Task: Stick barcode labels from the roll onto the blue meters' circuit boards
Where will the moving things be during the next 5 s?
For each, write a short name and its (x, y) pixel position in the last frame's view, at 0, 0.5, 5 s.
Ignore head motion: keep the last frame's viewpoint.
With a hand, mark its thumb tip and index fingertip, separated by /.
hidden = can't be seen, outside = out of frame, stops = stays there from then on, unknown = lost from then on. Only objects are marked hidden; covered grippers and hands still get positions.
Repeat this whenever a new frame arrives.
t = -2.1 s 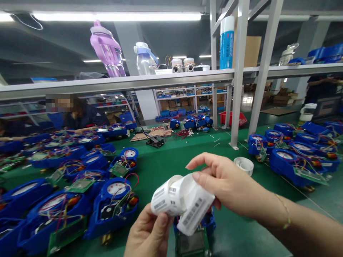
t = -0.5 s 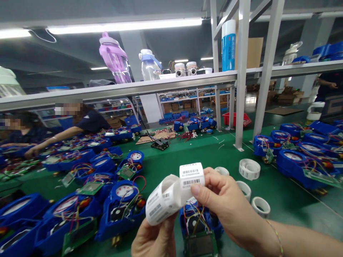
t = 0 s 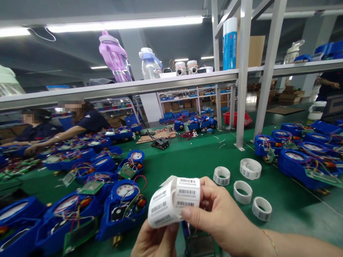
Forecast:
white barcode label roll: (171, 201) (169, 203) (223, 177)
right hand: (178, 215)/(179, 207) (190, 212)/(189, 205) (235, 170)/(239, 173)

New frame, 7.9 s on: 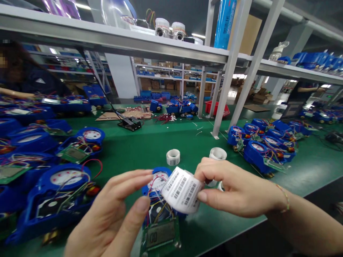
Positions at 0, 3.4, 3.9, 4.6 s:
white barcode label roll: (181, 190) (193, 163) stops
white barcode label roll: (211, 183) (188, 237) (183, 237) outside
right hand: (200, 198)/(203, 201) (192, 249)/outside outside/(194, 251) (211, 255)/(191, 231)

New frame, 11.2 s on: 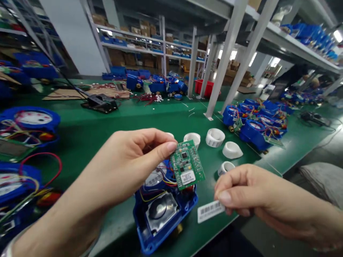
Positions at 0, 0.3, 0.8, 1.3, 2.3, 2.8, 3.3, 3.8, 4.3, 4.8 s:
white barcode sticker: (211, 211) (199, 200) (193, 196) (193, 195) (192, 195) (208, 219) (184, 228) (181, 223) stops
green circuit board with LCD: (187, 164) (186, 169) (182, 166) (183, 166) (183, 165) (180, 148) (172, 138) (176, 139) stops
left hand: (180, 147)/(176, 151) (182, 151)/(176, 152) (179, 150)/(173, 149) (181, 150)/(174, 150) (186, 149)/(182, 152) (176, 141)/(174, 142) (171, 139)/(169, 140) (182, 146)/(173, 142) (181, 144)/(173, 142) (182, 147)/(174, 144)
right hand: (215, 198)/(221, 209) (199, 191)/(214, 203) (198, 190)/(210, 199) (197, 189)/(210, 198) (198, 191)/(210, 199) (216, 208)/(217, 218) (206, 221)/(199, 230) (199, 219)/(195, 228) (198, 221)/(193, 223) (185, 240)/(198, 219)

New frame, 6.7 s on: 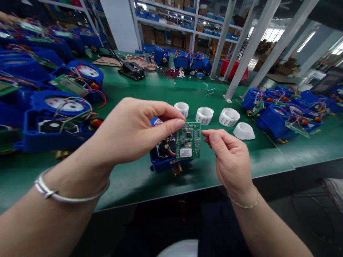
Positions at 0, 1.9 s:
white barcode sticker: (176, 162) (163, 128)
green circuit board with LCD: (188, 140) (161, 93)
blue water meter: (169, 148) (161, 129)
left hand: (185, 123)/(185, 125) (145, 120)/(144, 111)
right hand: (208, 139)/(202, 137) (163, 86)/(174, 101)

